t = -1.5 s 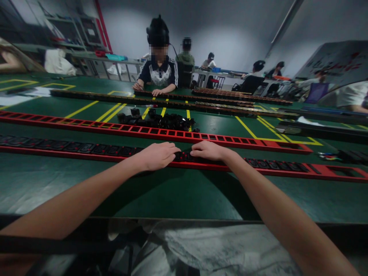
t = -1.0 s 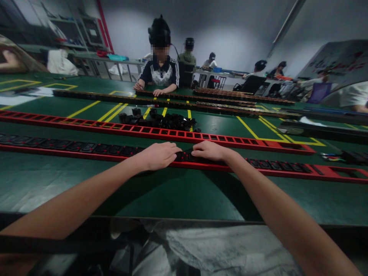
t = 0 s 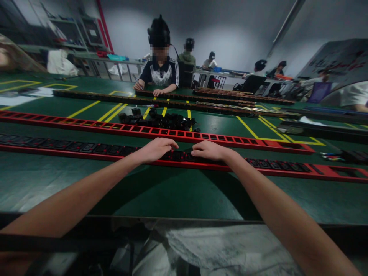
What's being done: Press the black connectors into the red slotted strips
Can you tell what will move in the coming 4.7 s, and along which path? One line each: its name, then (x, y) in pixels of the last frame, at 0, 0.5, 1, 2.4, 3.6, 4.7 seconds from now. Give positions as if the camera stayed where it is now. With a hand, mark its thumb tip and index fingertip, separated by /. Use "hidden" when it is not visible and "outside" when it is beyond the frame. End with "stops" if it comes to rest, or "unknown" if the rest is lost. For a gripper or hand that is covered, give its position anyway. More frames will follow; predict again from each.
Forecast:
left hand: (172, 147)/(178, 149) (172, 142)/(177, 148) (169, 150)/(178, 149) (167, 152)/(176, 155) stops

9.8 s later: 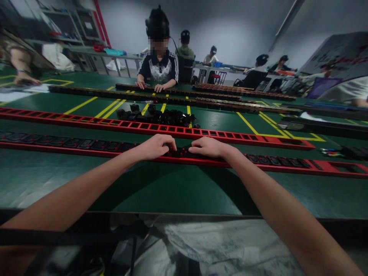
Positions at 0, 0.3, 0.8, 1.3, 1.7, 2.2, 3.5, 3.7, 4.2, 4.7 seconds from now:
red slotted strip filled with black connectors: (181, 156) (181, 156) (180, 156) (174, 158) (183, 162) (189, 167) stops
left hand: (166, 148)/(176, 151) (166, 148)/(176, 152) (166, 148)/(176, 151) (167, 150)/(177, 152) (177, 156)/(180, 153) (177, 160)/(172, 162) stops
right hand: (188, 151)/(198, 153) (188, 151)/(199, 154) (187, 151)/(193, 152) (182, 165)/(183, 153) (196, 174)/(194, 157) (207, 182)/(202, 165) (202, 165)/(209, 164) (192, 162)/(205, 163) (195, 163)/(204, 163) (198, 167)/(204, 164)

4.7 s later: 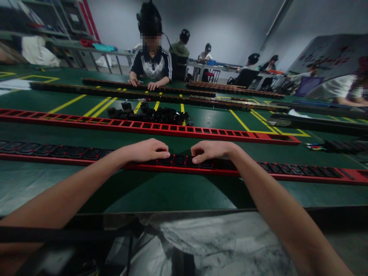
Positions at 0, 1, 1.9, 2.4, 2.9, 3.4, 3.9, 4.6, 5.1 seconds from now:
right hand: (191, 164)/(197, 161) (189, 162)/(198, 160) (191, 165)/(199, 160) (181, 164)/(191, 159) (180, 165)/(185, 159) stops

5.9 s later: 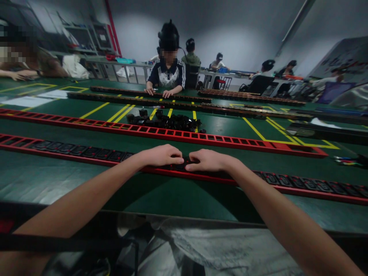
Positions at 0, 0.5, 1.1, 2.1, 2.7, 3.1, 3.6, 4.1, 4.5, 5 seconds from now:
right hand: (185, 169)/(195, 166) (189, 180)/(190, 167) (196, 172)/(206, 168) (192, 169)/(204, 169) (190, 169)/(204, 169) (186, 165)/(202, 169) (184, 165)/(200, 169) (190, 169)/(202, 169) stops

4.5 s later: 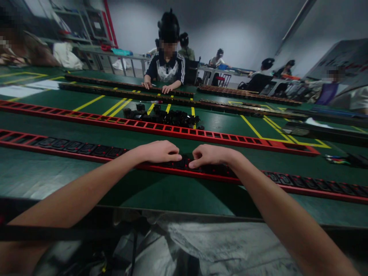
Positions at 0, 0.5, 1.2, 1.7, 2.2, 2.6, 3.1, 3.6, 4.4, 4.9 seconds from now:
right hand: (189, 168)/(200, 164) (189, 165)/(200, 164) (181, 159)/(197, 165) (181, 159)/(197, 165) (180, 159)/(197, 165) (181, 160)/(196, 164) (182, 162)/(196, 166) stops

